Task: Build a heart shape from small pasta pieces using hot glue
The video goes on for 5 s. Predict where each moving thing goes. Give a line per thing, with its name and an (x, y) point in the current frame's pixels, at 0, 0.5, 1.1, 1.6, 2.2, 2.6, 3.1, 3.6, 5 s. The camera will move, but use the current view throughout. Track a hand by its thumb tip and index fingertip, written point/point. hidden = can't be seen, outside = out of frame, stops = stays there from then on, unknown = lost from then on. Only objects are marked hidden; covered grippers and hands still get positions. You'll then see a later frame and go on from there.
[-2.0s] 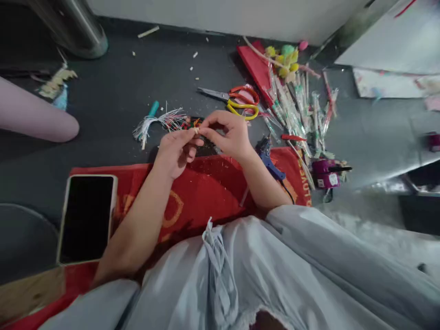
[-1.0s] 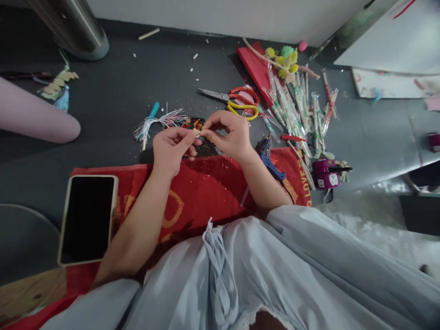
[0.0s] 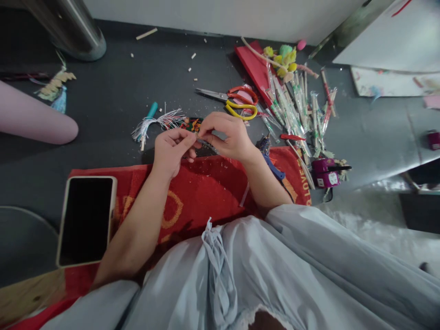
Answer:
small cluster of glued pasta pieces: (197, 135) (196, 134) (195, 134) (197, 134) (198, 136) (199, 136) (199, 136) (197, 133) (190, 127)
left hand: (205, 134)/(192, 141) (203, 132)/(192, 138) (200, 131)/(190, 135) (205, 136)/(192, 137) (204, 138)/(193, 138) (200, 141)/(195, 140) (201, 142)/(195, 139) (204, 133)/(195, 135) (197, 125)/(187, 131)
right hand: (202, 133)/(198, 139) (198, 136)/(201, 132) (196, 140)/(205, 128) (196, 138)/(207, 128) (195, 137)/(207, 126) (198, 138)/(207, 127) (206, 126)/(215, 115) (201, 131)/(204, 116) (195, 132)/(194, 126)

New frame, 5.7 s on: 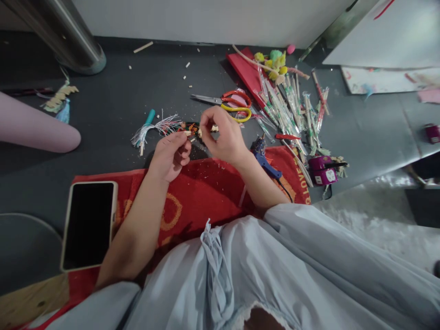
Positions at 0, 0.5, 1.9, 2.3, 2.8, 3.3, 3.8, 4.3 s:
small cluster of glued pasta pieces: (187, 133) (164, 123) (163, 123) (163, 123) (185, 132) stops
left hand: (195, 131)/(188, 137) (167, 121)/(166, 126) (163, 119)/(165, 125) (168, 114)/(167, 126) (189, 130)/(183, 135) stops
right hand: (199, 127)/(198, 127) (237, 103)/(237, 107) (239, 113)/(237, 118) (244, 112)/(238, 116) (246, 113)/(243, 109) (246, 116)/(247, 112) (243, 115)/(249, 117) (250, 113)/(250, 116)

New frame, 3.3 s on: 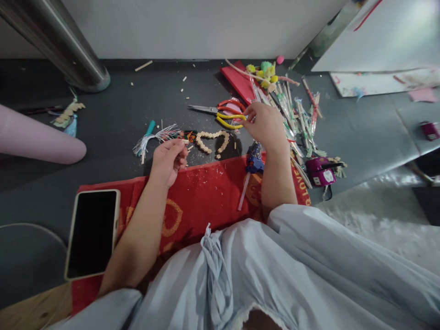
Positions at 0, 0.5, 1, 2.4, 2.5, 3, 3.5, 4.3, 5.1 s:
right hand: (241, 123)/(242, 119) (238, 122)/(244, 124) (244, 120)/(245, 123) (250, 123)/(247, 126) (254, 126)/(244, 119) (249, 122)/(247, 129) (250, 123)/(241, 117) (240, 121)/(230, 117) (252, 124)/(244, 120)

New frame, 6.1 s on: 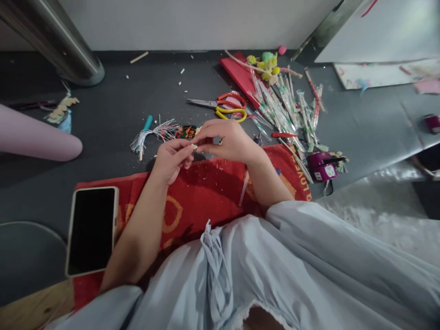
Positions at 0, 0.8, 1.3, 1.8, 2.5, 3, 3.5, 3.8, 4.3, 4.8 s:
left hand: (200, 149)/(191, 149) (199, 150)/(191, 151) (200, 146)/(191, 152) (193, 144)/(186, 154) (191, 144)/(186, 150) (194, 144)/(188, 149) (199, 148)/(191, 150) (194, 145)/(189, 148) (194, 145)/(189, 148) (200, 150)/(192, 151)
right hand: (193, 147)/(190, 146) (193, 149)/(192, 150) (195, 143)/(188, 143) (193, 144)/(185, 142) (193, 144)/(189, 145) (195, 145)/(189, 145) (194, 146)/(191, 149) (195, 144)/(193, 147) (195, 143)/(193, 146) (199, 143)/(200, 151)

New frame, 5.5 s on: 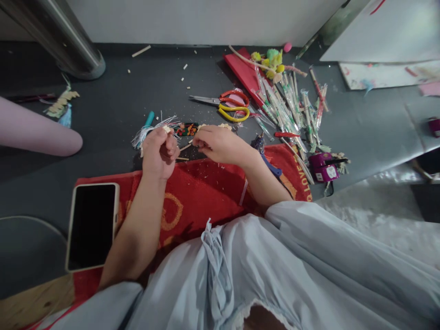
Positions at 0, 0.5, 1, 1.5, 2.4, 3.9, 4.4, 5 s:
blue hot glue gun: (260, 149) (260, 149) (265, 150) (269, 150) (251, 133) (238, 139) (238, 139) (273, 128)
small cluster of glued pasta pieces: (167, 129) (175, 131) (183, 134) (185, 134) (192, 137) (195, 139) (194, 138) (189, 133)
left hand: (172, 127)/(172, 133) (178, 130)/(177, 136) (189, 133)/(183, 139) (188, 133)/(185, 138) (198, 138)/(189, 142) (204, 144)/(191, 144) (202, 138)/(190, 143) (194, 132)/(188, 136)
right hand: (202, 148)/(196, 149) (222, 140)/(222, 145) unknown

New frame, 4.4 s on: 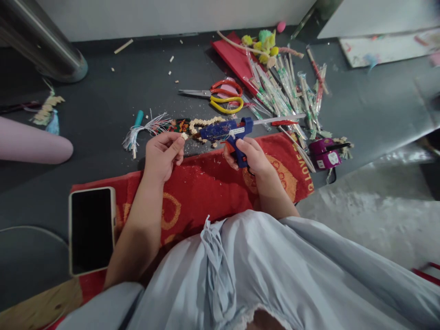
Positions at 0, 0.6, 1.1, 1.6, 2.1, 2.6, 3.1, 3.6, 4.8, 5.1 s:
blue hot glue gun: (229, 133) (266, 118) (273, 118) (265, 121) (264, 124) stops
small cluster of glued pasta pieces: (184, 136) (179, 130) (177, 129) (158, 122) (131, 120) (116, 123) (118, 124) (120, 123) (172, 132) (170, 131)
left hand: (192, 135)/(181, 141) (184, 129)/(178, 134) (183, 128)/(177, 134) (160, 122)/(163, 126) (128, 122)/(135, 124) (112, 123)/(121, 125) (115, 121)/(125, 126) (118, 121)/(127, 128) (173, 134)/(174, 139) (173, 133)/(173, 138)
right hand: (236, 139)/(230, 156) (255, 133)/(259, 138) (273, 135)/(279, 116) (268, 127)/(268, 119) (182, 133)/(180, 136) (173, 126)/(173, 129) (147, 117)/(146, 118) (147, 118)/(147, 119) (175, 134)/(179, 127) (175, 133)/(179, 130)

